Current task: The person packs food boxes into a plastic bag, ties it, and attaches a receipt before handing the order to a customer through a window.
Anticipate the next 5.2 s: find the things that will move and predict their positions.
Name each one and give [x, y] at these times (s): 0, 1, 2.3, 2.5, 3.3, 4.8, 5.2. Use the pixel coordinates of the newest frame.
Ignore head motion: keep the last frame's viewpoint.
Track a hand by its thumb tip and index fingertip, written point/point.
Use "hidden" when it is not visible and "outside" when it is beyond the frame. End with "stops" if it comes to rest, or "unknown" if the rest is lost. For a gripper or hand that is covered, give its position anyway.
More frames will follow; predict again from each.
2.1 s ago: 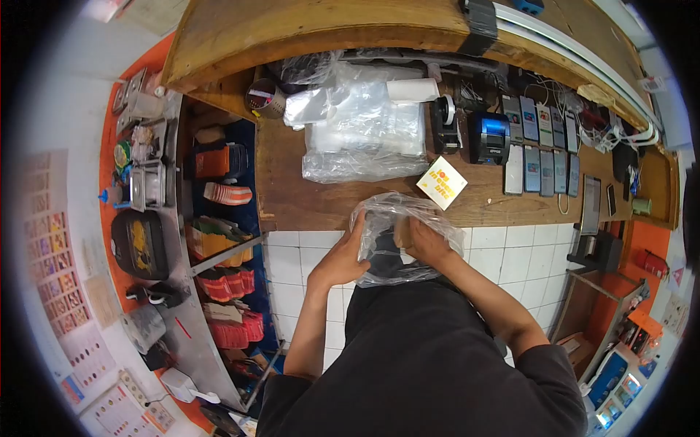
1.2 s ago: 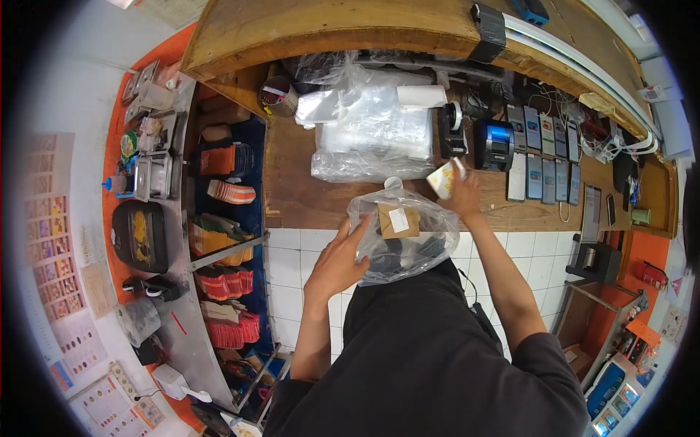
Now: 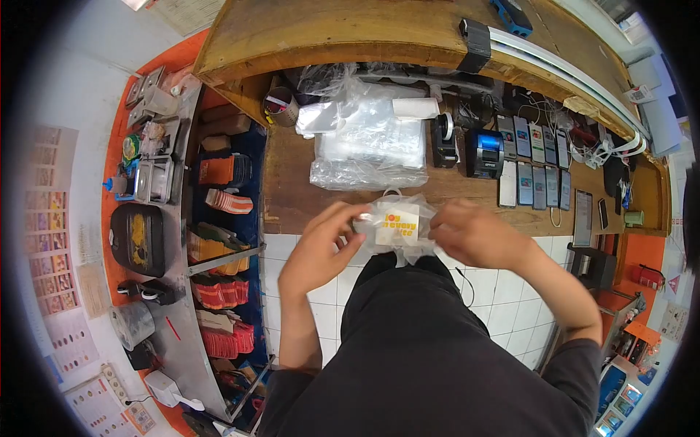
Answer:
clear plastic bag: [396, 227] [395, 234] [384, 212] [381, 207] [401, 209] [390, 198] [387, 194]
white food box with yellow lettering: [397, 224] [407, 224] [394, 212] [396, 205] [412, 202] [407, 205] [403, 215]
left hand: [357, 249]/[360, 209] [414, 226]/[414, 212] [384, 216]/[375, 206] [391, 215]/[385, 205] [405, 221]/[403, 209] [411, 212]/[404, 202] [401, 219]/[397, 207]
right hand: [450, 249]/[436, 235] [442, 223]/[421, 212] [459, 212]/[457, 198] [460, 210]/[461, 193] [452, 108]/[462, 95] [410, 216]/[400, 206] [404, 216]/[398, 207]

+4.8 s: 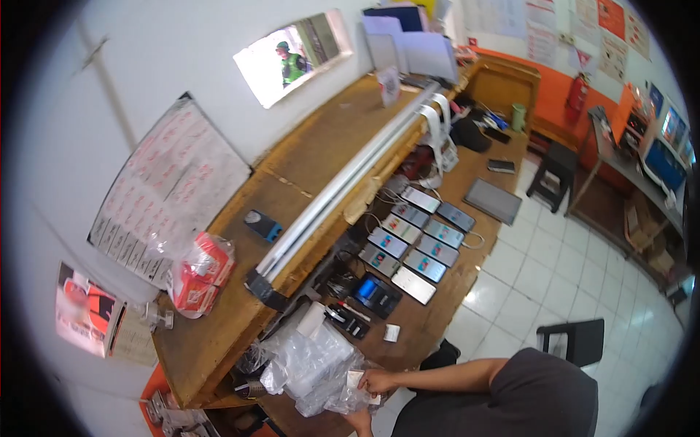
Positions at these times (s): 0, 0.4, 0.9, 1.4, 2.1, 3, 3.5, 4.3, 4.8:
clear plastic bag: [348, 390] [348, 387] [351, 390] [360, 379] [355, 381] stops
long printed receipt: hidden hidden hidden hidden hidden hidden hidden [316, 86] [380, 295]
left hand: [359, 392]/[350, 390] [364, 396]/[355, 393] [366, 397]/[359, 393] [371, 392]/[363, 391] [371, 390]/[368, 388] [410, 341]/[388, 348] [398, 326]/[384, 326] [440, 349]/[440, 352] [375, 324]/[374, 327]
right hand: [368, 389]/[357, 389] [366, 391]/[358, 390] [371, 393]/[363, 384] [379, 388]/[377, 388] [374, 389]/[373, 387] [365, 105]/[356, 105] [347, 86]/[340, 90] [313, 82]/[314, 82] [399, 273]/[396, 272]

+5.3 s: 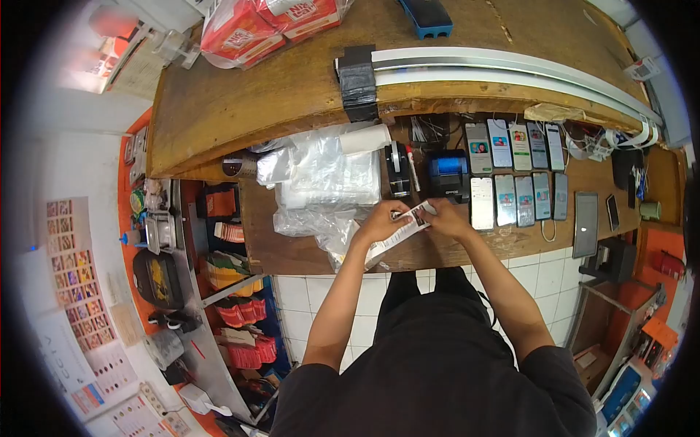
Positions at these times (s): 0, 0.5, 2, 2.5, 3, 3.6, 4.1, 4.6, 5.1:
clear plastic bag: [343, 243] [343, 243] [343, 243] [349, 250] [335, 254] hidden outside hidden hidden
white food box with yellow lettering: [348, 253] [348, 253] [348, 253] [342, 256] [336, 259] hidden outside hidden hidden
long printed receipt: [400, 229] [384, 227] [403, 251] [352, 277] [348, 280] hidden hidden hidden hidden
left hand: [410, 219]/[408, 214] [397, 214]/[395, 212] [410, 230]/[408, 226] [352, 274]/[349, 268] [343, 273]/[336, 266] [425, 271]/[431, 277] [417, 279]/[424, 295] [392, 279]/[388, 263] [259, 326]/[258, 306]
right hand: [417, 213]/[418, 215] [398, 187]/[403, 189] [425, 258]/[424, 261] [380, 265]/[388, 260] [344, 270]/[348, 240] unknown

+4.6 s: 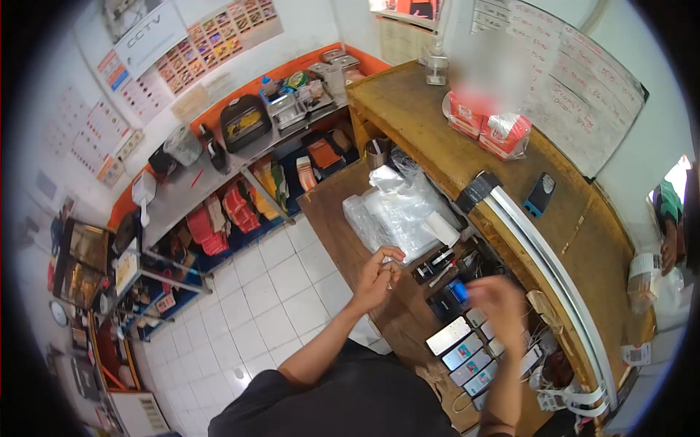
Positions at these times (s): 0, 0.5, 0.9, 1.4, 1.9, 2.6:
left hand: [389, 272]/[401, 260] [297, 208]/[309, 203] [231, 192]/[234, 190] [232, 184]/[234, 180] [260, 171]/[261, 178] [363, 239]/[365, 240]
right hand: [475, 295]/[474, 286] [296, 230]/[295, 228] [273, 189]/[272, 188] [341, 147]/[345, 138] [341, 237]/[348, 238] [411, 393]/[414, 394]

